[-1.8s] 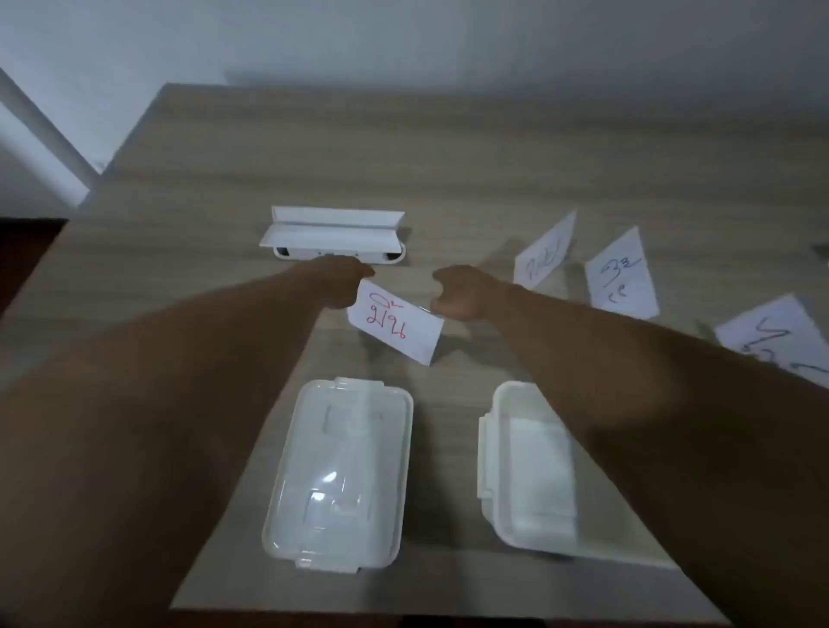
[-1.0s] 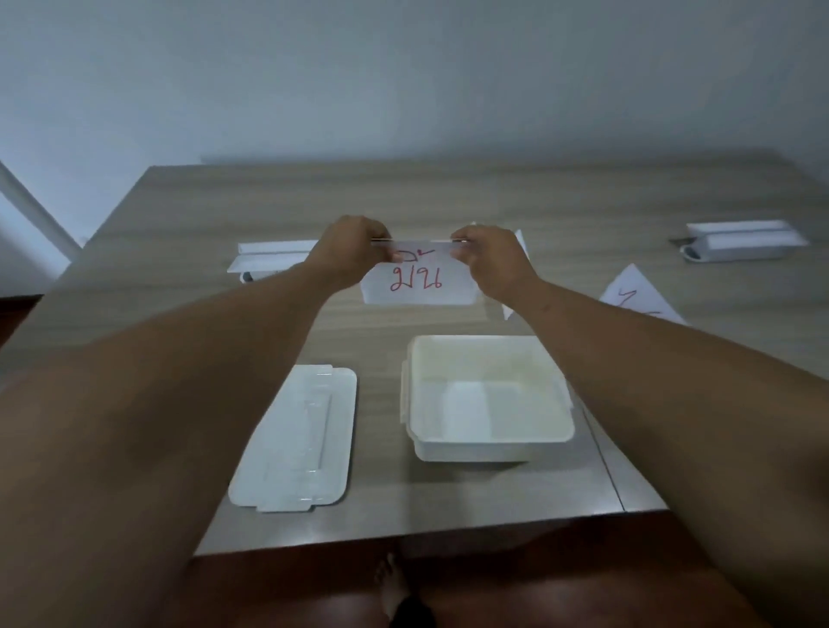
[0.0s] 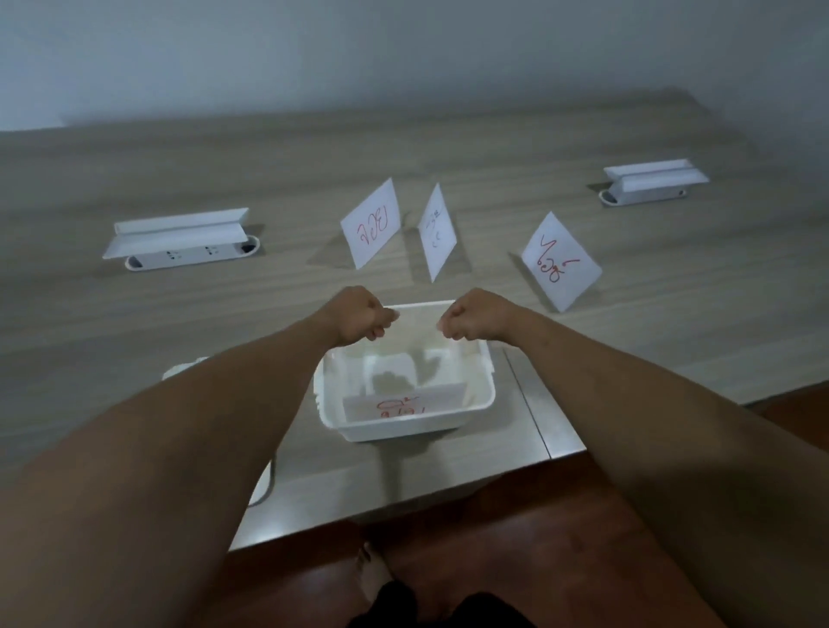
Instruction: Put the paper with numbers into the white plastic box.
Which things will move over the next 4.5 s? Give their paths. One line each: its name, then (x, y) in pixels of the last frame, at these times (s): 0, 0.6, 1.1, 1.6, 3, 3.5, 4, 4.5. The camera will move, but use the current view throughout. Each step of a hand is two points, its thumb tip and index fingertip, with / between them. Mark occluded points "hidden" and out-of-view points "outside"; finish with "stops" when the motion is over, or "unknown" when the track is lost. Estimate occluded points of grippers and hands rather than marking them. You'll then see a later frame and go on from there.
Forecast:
white card with red writing ไอซ์: (561, 260) (555, 264) (540, 283) (507, 232) hidden hidden hidden hidden
left hand: (396, 314)/(385, 331) (518, 224)/(512, 233) (548, 231)/(556, 224) (509, 200)/(508, 200) (396, 310)/(368, 339) (347, 206)/(337, 209) (351, 216)/(352, 223) (339, 180)/(338, 177)
right hand: (445, 330)/(447, 333) (597, 262)/(593, 256) (598, 257)/(599, 266) (584, 192)/(575, 192) (425, 304)/(427, 309) (407, 202)/(402, 198) (393, 206)/(386, 181) (396, 171)/(397, 169)

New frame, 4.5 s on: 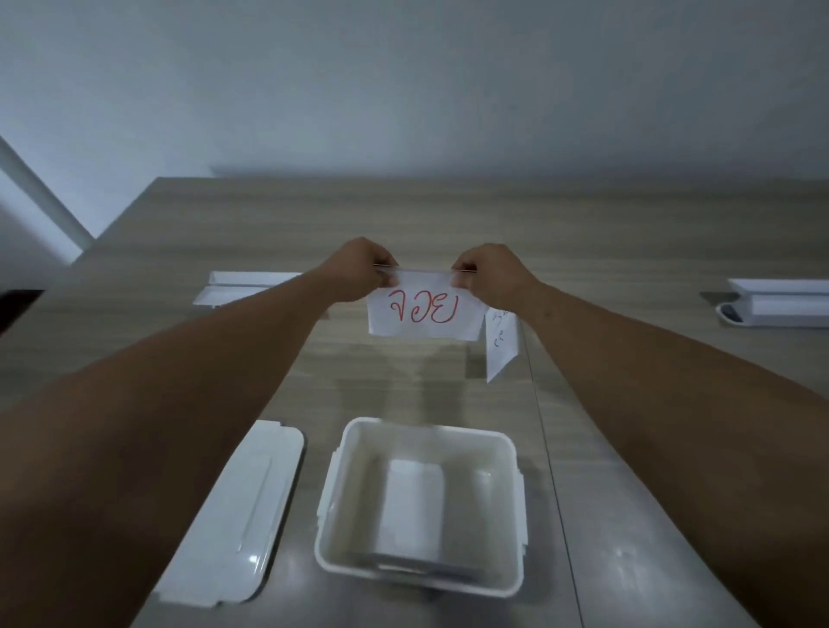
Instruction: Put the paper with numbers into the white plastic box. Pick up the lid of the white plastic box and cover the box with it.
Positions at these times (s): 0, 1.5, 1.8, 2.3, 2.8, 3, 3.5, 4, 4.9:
white card with dark blue number-like writing: (501, 337) (501, 337) (501, 329) (491, 325) (444, 356) (437, 407) (424, 509) hidden hidden
white plastic lid with handle: (233, 513) (233, 513) (233, 513) (233, 513) (233, 513) (233, 513) (233, 513) (233, 513) (174, 519)
left hand: (392, 283)/(393, 278) (398, 399)/(383, 417) (431, 331)/(419, 344) (425, 316)/(416, 312) (404, 330)/(405, 315) (390, 387)/(395, 377) (374, 516)/(381, 505) (331, 454)/(323, 465) (167, 505)/(166, 502)
right hand: (454, 280)/(457, 276) (496, 415)/(501, 435) (514, 343)/(521, 347) (527, 333)/(524, 332) (491, 327)/(480, 326) (485, 389)/(475, 383) (466, 524)/(461, 512) (409, 463)/(412, 466) (273, 489)/(275, 491)

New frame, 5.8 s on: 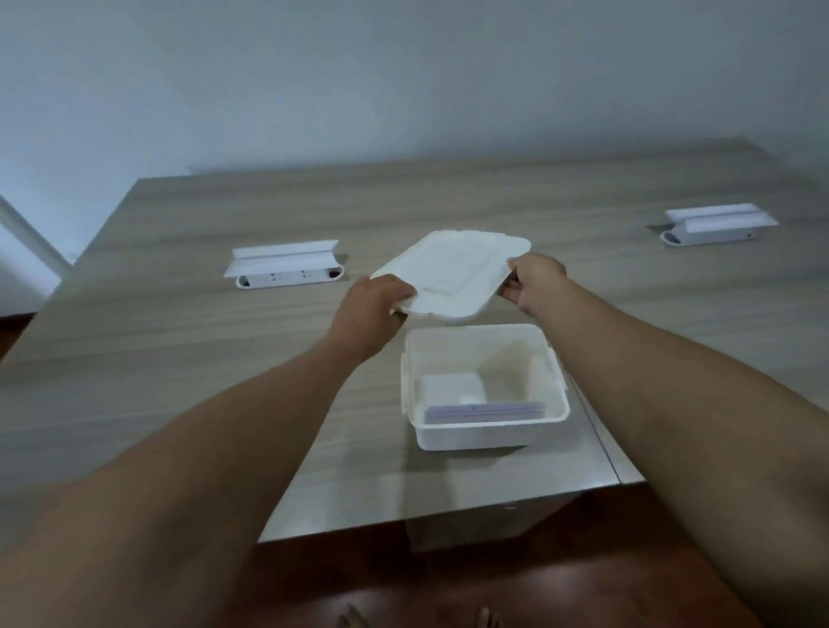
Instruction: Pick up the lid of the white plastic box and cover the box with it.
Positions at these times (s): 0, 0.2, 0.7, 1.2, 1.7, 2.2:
white plastic lid with handle: (451, 273) (493, 274) (489, 328) (484, 373) (473, 349) (461, 317)
white plastic box: (484, 385) (484, 385) (484, 385) (484, 385) (473, 382) (464, 348)
left hand: (402, 310)/(411, 297) (443, 290)/(434, 290) (425, 340)/(412, 335) (418, 382)/(411, 386) (409, 360)/(407, 367) (404, 321)/(400, 329)
right hand: (509, 270)/(506, 261) (562, 270)/(550, 276) (555, 316)/(556, 324) (547, 371)/(550, 377) (528, 338)/(532, 348) (515, 307)/(517, 315)

